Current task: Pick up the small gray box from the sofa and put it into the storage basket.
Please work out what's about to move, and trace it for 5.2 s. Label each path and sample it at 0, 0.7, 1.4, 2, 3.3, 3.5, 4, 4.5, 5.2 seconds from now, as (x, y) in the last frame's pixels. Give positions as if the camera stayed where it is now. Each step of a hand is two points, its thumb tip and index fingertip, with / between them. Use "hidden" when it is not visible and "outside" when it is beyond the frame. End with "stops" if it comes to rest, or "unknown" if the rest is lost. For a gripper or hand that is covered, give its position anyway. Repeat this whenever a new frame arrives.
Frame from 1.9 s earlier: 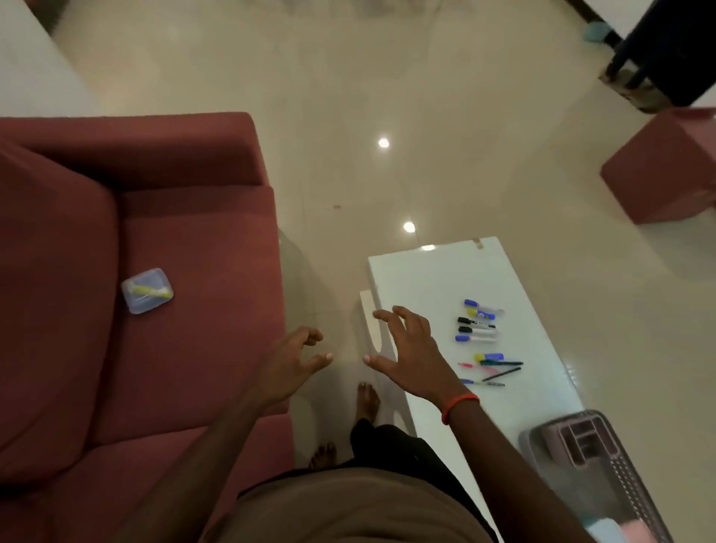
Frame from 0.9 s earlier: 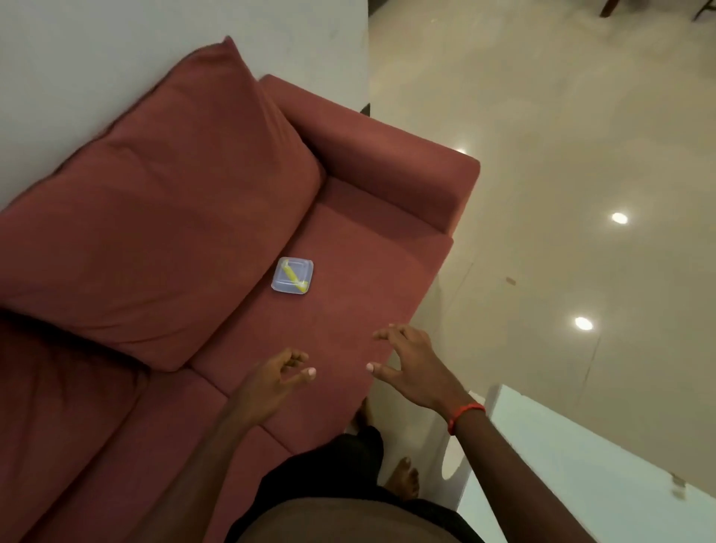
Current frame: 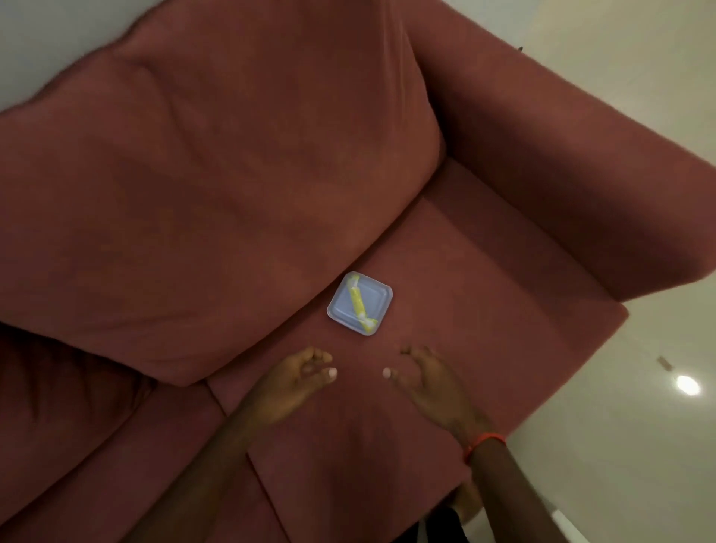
small gray square box: (359, 302) (364, 322) (402, 483) outside hidden hidden hidden hidden hidden
left hand: (335, 374)/(332, 362) (358, 315)/(341, 306) (348, 450)/(379, 469) outside unknown
right hand: (384, 371)/(394, 352) (365, 331)/(376, 317) outside/(462, 507) unknown

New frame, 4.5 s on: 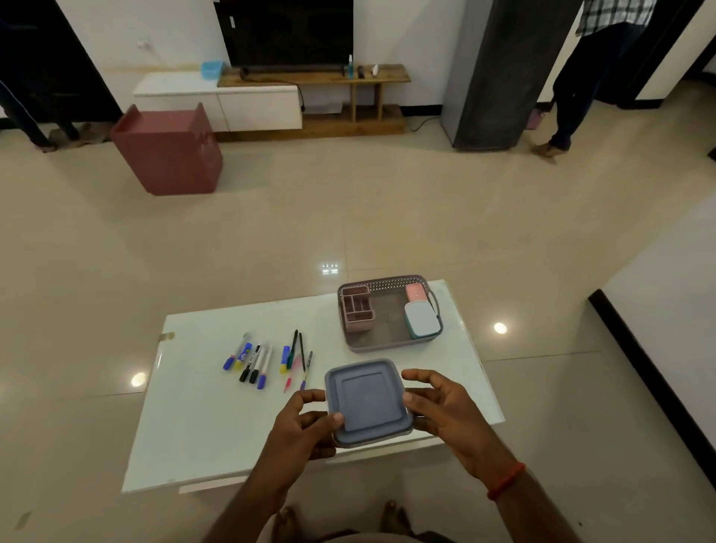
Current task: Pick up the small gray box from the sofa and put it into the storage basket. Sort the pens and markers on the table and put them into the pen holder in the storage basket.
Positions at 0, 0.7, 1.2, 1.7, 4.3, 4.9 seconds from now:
small gray square box: (368, 401) (374, 371) (395, 333) (388, 319) (396, 353) (396, 353)
left hand: (339, 416)/(330, 398) (352, 382)/(343, 372) (374, 333)/(368, 325) (349, 352)/(352, 355) (293, 387)/(290, 391) (292, 381)/(285, 371)
right hand: (404, 396)/(402, 377) (405, 365)/(404, 351) (412, 335)/(414, 329) (403, 317)/(407, 315) (343, 418)/(339, 429) (304, 394)/(296, 377)

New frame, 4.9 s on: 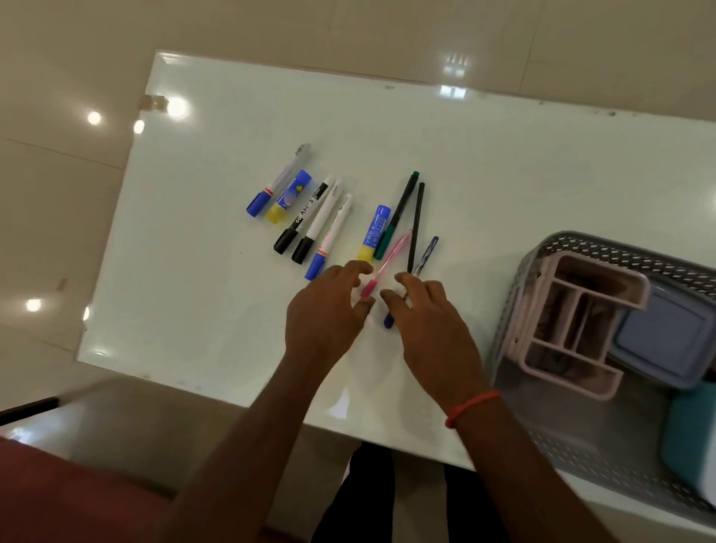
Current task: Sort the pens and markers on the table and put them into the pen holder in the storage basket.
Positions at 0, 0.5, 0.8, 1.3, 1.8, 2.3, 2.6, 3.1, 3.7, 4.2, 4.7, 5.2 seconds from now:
pink pen: (384, 266) (379, 289) (395, 307) (604, 366) (597, 373) (606, 373) stops
blue ballpoint pen: (416, 272) (401, 330) (485, 381) outside (642, 392) (650, 382) stops
green-capped pen: (396, 215) (396, 215) (396, 215) (396, 215) (396, 215) (396, 215) (396, 215) (396, 215) (395, 236) (430, 277) (521, 372) (524, 370)
black pencil: (415, 227) (415, 227) (415, 227) (415, 227) (415, 227) (415, 227) (415, 227) (509, 214) (432, 270) (465, 383) (667, 420) (612, 396)
left hand: (378, 292)/(367, 261) (361, 307)/(351, 287) (376, 298)/(356, 278) (585, 361)/(594, 338) (603, 374)/(589, 355) (582, 338)/(561, 321) (436, 275)/(417, 244) (423, 280)/(398, 226) (414, 296)/(397, 254) (421, 290)/(417, 280) (522, 382)/(508, 363) (548, 371)/(529, 357)
right hand: (395, 328)/(388, 286) (384, 354)/(379, 332) (478, 385)/(490, 356) outside (628, 403)/(628, 379) (635, 446)/(660, 425) (450, 424)/(455, 427) (449, 228)/(495, 211) (424, 302)/(428, 286) (462, 422)/(463, 410) (651, 427)/(661, 407) (598, 395)/(609, 382)

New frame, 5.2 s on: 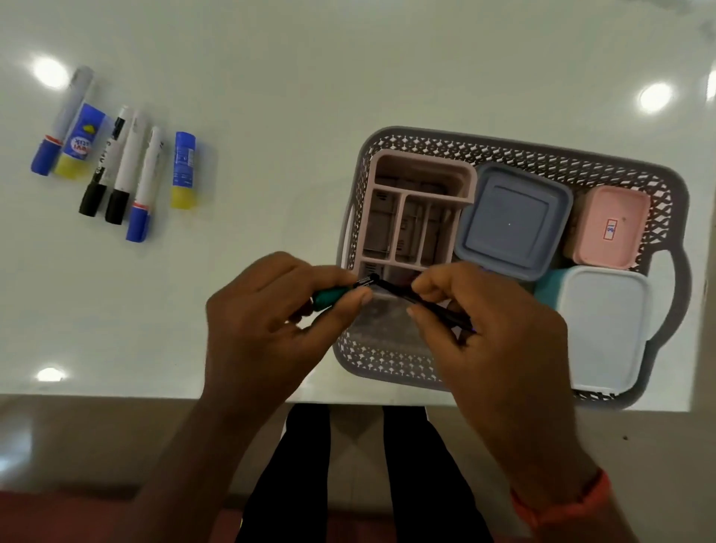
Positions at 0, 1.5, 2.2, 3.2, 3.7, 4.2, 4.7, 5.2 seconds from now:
green-capped pen: (341, 292) (370, 290) stops
white marker with blue cap: (144, 185) (144, 185) (144, 185) (139, 221) (150, 188) (341, 119) (384, 154) (387, 145)
blue and yellow glue stick: (183, 169) (183, 169) (183, 169) (160, 262) (295, 249) (435, 235) (422, 212) (422, 212)
left hand: (357, 287)/(341, 277) (315, 319)/(292, 242) (137, 242)/(120, 230) (114, 243)/(106, 236) (92, 164)/(83, 143) (321, 101)/(266, 22) (395, 170)/(384, 108) (211, 225)/(194, 187)
right hand: (414, 303)/(420, 286) (388, 308)/(387, 294) (89, 206)/(118, 165) (140, 256)/(135, 211) unknown

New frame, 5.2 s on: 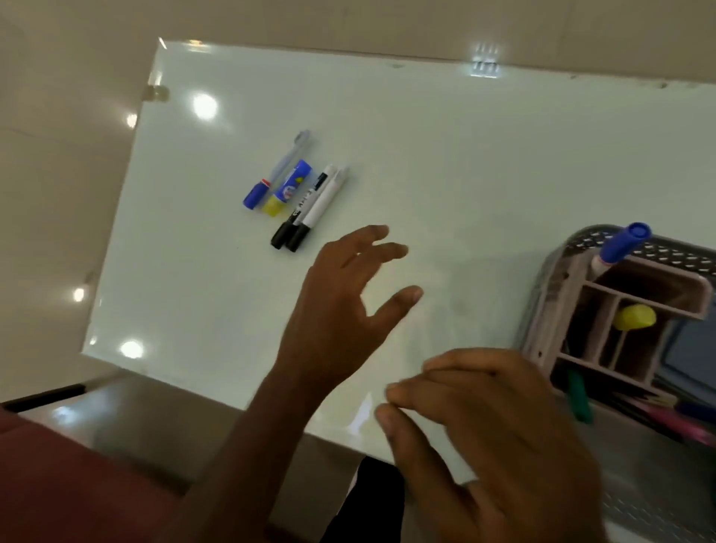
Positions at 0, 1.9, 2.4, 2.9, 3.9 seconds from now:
white marker with blue cap: (276, 170) hidden hidden hidden outside
blue and yellow glue stick: (288, 187) hidden hidden hidden (631, 339)

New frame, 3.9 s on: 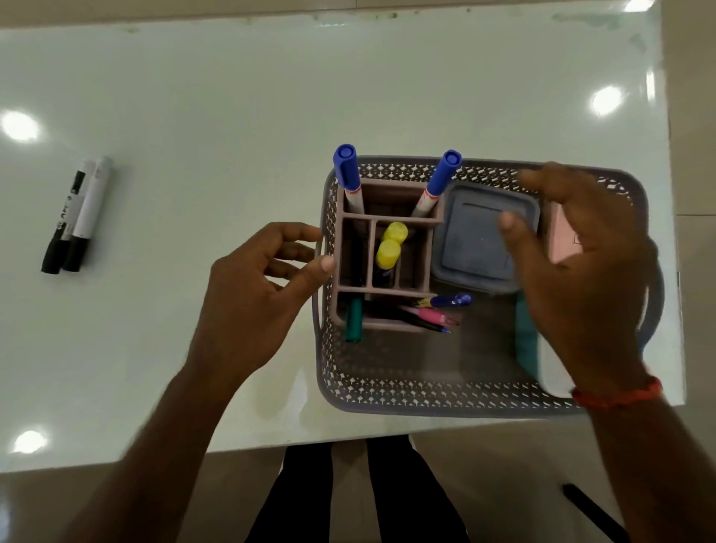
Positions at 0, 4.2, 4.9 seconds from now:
black-capped marker with black lettering: (67, 217) (133, 174) (195, 203)
white marker with black cap: (87, 214) (143, 371) (206, 181)
left hand: (329, 257)/(319, 234) (76, 152)/(52, 116) (161, 177)/(161, 137)
right hand: (509, 214)/(535, 173) (111, 424)/(135, 365) (212, 183)/(196, 130)

